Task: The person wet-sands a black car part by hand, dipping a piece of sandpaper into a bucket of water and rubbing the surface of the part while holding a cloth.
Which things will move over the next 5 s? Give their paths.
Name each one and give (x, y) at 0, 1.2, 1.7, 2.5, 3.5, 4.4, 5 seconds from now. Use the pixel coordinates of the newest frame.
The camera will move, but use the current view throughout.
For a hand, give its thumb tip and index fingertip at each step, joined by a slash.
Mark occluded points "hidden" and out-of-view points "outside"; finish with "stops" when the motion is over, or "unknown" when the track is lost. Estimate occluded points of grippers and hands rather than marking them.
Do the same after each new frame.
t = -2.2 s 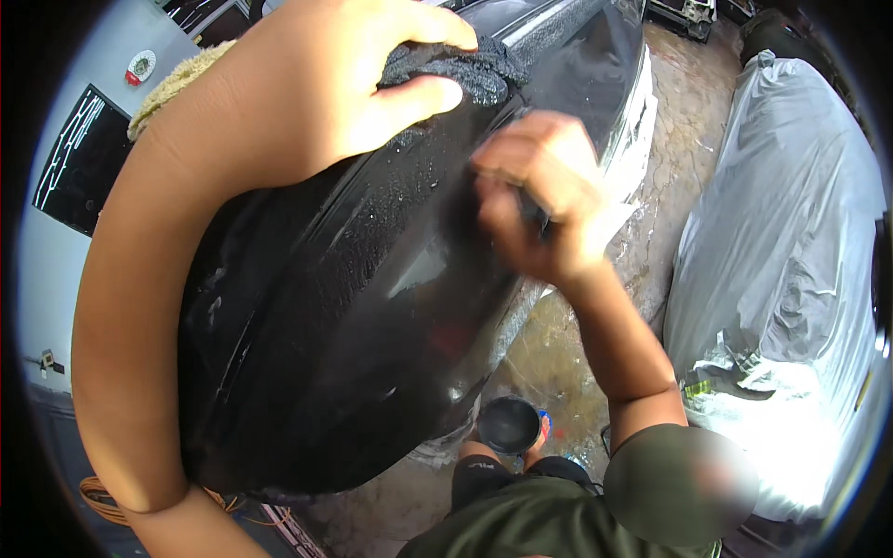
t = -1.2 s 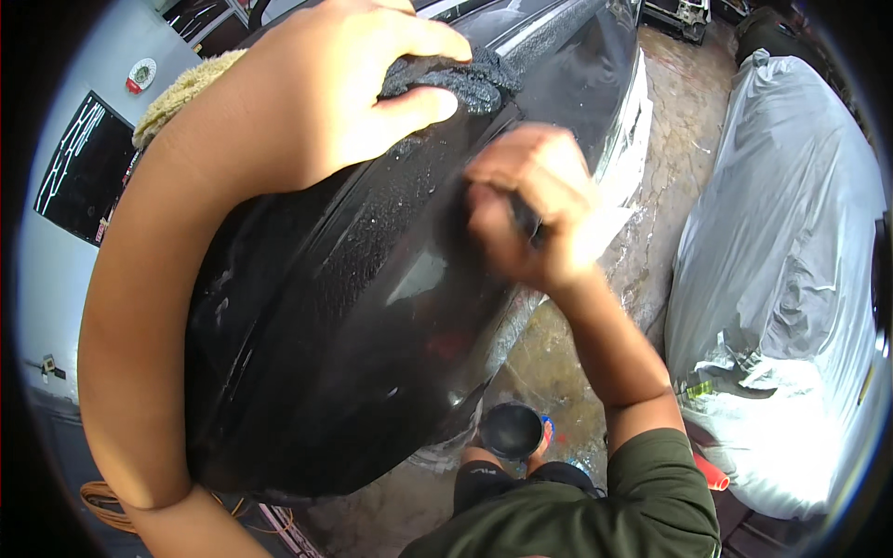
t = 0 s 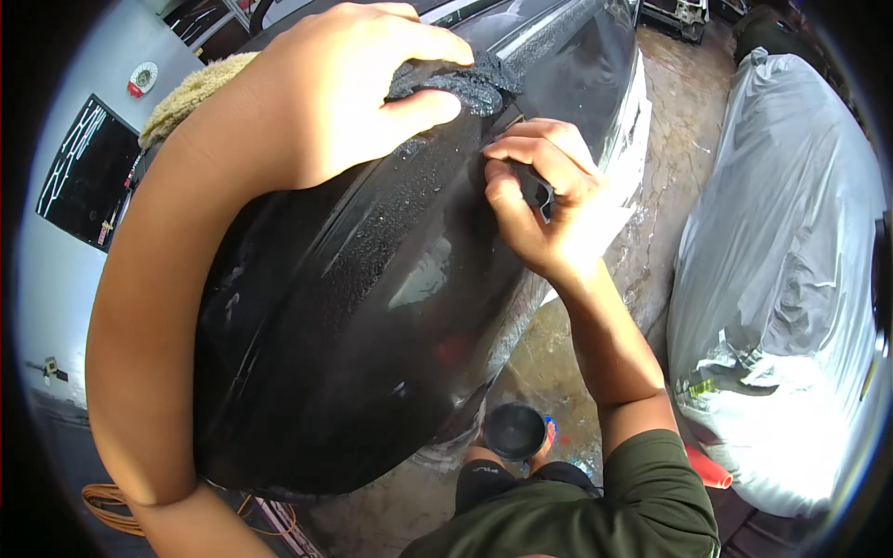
dark blue-gray cloth: (463, 82) (461, 85) (461, 85) (446, 89) hidden hidden (485, 86)
folded black and yellow sandpaper: (533, 186) (516, 240) (536, 194) (412, 315) (499, 234) (492, 205) (470, 256)
left hand: (445, 100)/(465, 56) (425, 92)/(447, 51) (423, 94)/(445, 52) (434, 125)/(443, 47) (452, 153)/(411, 89) (467, 127)/(420, 70) (459, 122)/(427, 61)
right hand: (485, 188)/(497, 164) (481, 202)/(475, 188) (505, 172)/(494, 161) (427, 314)/(443, 239) (503, 204)/(539, 143) (485, 197)/(528, 134) (466, 257)/(513, 186)

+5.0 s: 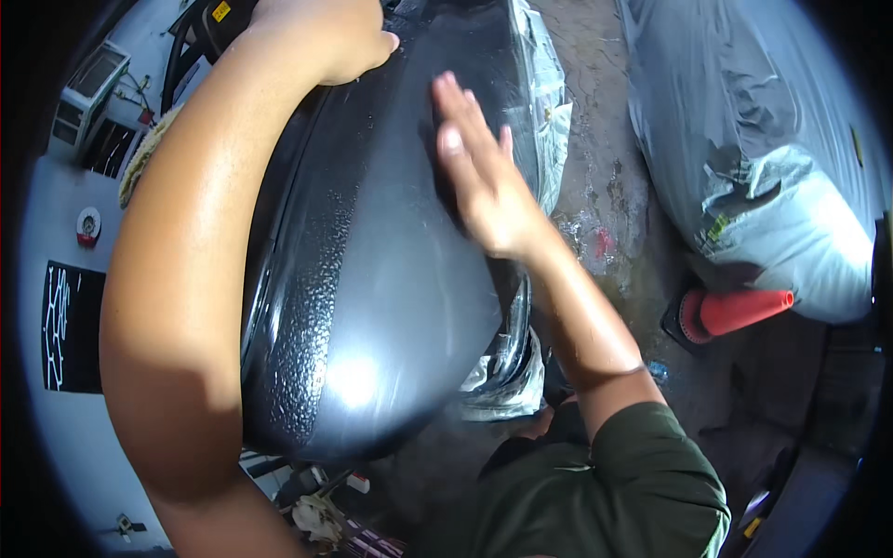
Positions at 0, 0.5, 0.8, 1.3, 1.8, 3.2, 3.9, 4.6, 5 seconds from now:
dark blue-gray cloth: (389, 20) (377, 26) (379, 20) (383, 22) (388, 24) (377, 27) (367, 32) stops
folded black and yellow sandpaper: (441, 146) (577, 178) (477, 165) (458, 100) (455, 94) (460, 64) (497, 132) hidden hidden
left hand: (383, 48)/(340, 26) (372, 49)/(340, 16) (372, 49)/(340, 19) (392, 34)/(343, 36) (375, 41)/(345, 7) (368, 51)/(338, 13) (365, 51)/(336, 16) stops
right hand: (436, 138)/(447, 85) (551, 167)/(568, 155) (445, 175)/(454, 155) (407, 106)/(425, 92) (407, 98)/(423, 95) (419, 68)/(440, 64) (468, 118)/(473, 84) (409, 152)/(415, 91) (391, 212)/(403, 130)

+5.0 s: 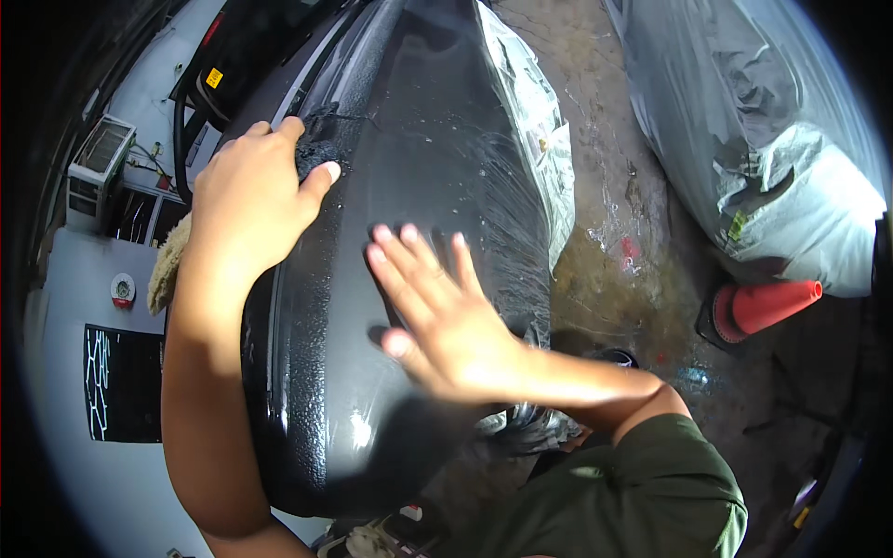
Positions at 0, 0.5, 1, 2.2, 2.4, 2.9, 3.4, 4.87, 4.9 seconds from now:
folded black and yellow sandpaper: hidden hidden (406, 241) (391, 219) (388, 242) hidden hidden (376, 285) (376, 284)
left hand: (321, 166)/(288, 134) (322, 164)/(291, 133) (321, 162)/(286, 129) (322, 165)/(289, 132) (320, 166)/(286, 133) (321, 162)/(289, 125) (322, 168)/(287, 134) (331, 176)/(290, 129) (334, 180)/(290, 129)
right hand: (373, 319)/(373, 234) (373, 214)/(386, 153) (402, 240)/(409, 154) (393, 251)/(400, 158) (388, 277)/(394, 177) (396, 254)/(404, 173) (380, 312)/(377, 217) (384, 312)/(369, 230) (390, 313)/(372, 232)

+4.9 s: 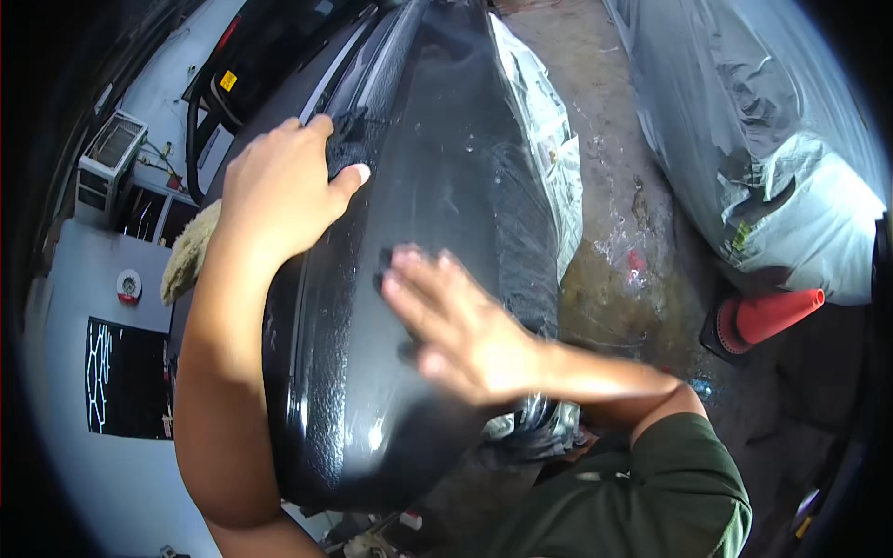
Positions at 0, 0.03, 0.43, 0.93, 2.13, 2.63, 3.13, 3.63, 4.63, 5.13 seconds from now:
dark blue-gray cloth: (347, 142) (347, 145) (363, 136) (370, 118) hidden (361, 114) (367, 114) (367, 113) (363, 119) (321, 222)
folded black and yellow sandpaper: (396, 282) (397, 280) hidden hidden (423, 195) (409, 193) (409, 195) (420, 233) (424, 215) (427, 206)
left hand: (355, 176)/(316, 129) (358, 180)/(316, 129) (396, 174)/(320, 127) (376, 142)/(319, 133) (372, 136)/(317, 150) (363, 133)/(322, 103) (365, 130)/(327, 124) (367, 133)/(325, 117) (363, 143)/(310, 137) (329, 231)/(308, 198)
right hand: (404, 308)/(391, 229) (409, 309)/(394, 231) (463, 312)/(436, 245) (443, 264)/(424, 202) (418, 215)/(418, 167) (400, 213)/(411, 165) (401, 213)/(409, 159) (401, 271)/(406, 210) (411, 346)/(395, 264) (421, 254)/(431, 188)

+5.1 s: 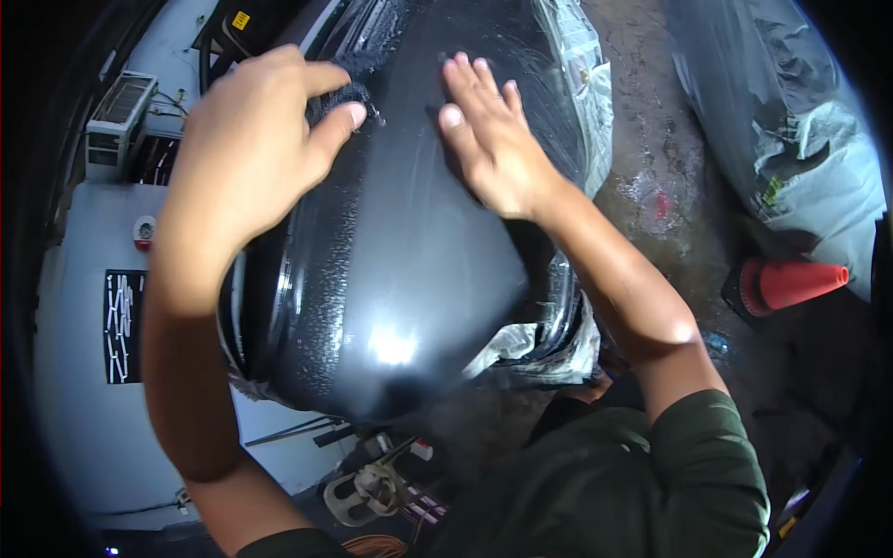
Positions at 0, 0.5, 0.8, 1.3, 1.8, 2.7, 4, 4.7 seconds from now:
dark blue-gray cloth: (339, 98) (335, 82) (347, 86) (344, 86) (333, 95) (318, 103) stops
folded black and yellow sandpaper: (452, 86) (417, 288) (404, 275) (451, 168) (479, 59) hidden hidden (498, 205)
left hand: (347, 104)/(326, 78) (361, 88)/(338, 62) (366, 84)/(354, 58) (348, 101)/(370, 48) (334, 104)/(354, 47) (323, 117)/(334, 68) (316, 115)/(329, 68) (316, 127)/(313, 76)
right hand: (445, 131)/(457, 74) (419, 365)/(392, 268) (414, 373)/(395, 263) (461, 200)/(459, 121) (478, 97)/(480, 55) (475, 229)/(465, 143) (499, 160)/(500, 103) (500, 243)/(491, 166)

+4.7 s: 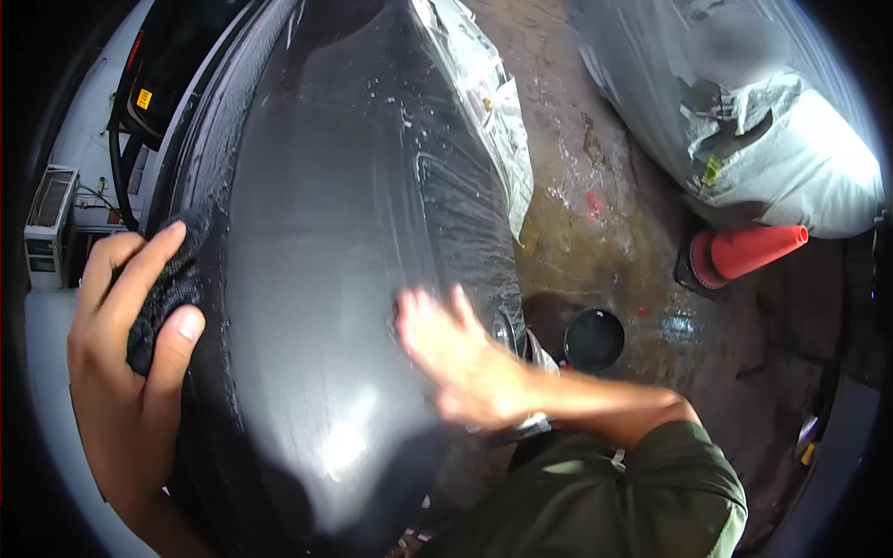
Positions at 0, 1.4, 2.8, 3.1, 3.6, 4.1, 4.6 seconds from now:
dark blue-gray cloth: (167, 286) (163, 280) (170, 281) (179, 285) (229, 172) (240, 157) (237, 168)
folded black and yellow sandpaper: (405, 324) hidden (378, 129) (381, 174) (383, 186) (416, 286) (375, 232)
left hand: (173, 322)/(155, 243) (167, 312)/(153, 240) (161, 316)/(148, 244) (198, 303)/(182, 235) (208, 180)/(199, 143) (204, 169)/(212, 117) (206, 183)/(191, 167)
right hand: (418, 365)/(387, 278) (407, 368)/(392, 238) (375, 248)/(380, 138) (391, 293)/(383, 184) (380, 284)/(388, 177) (426, 403)/(401, 276) (398, 387)/(365, 242)

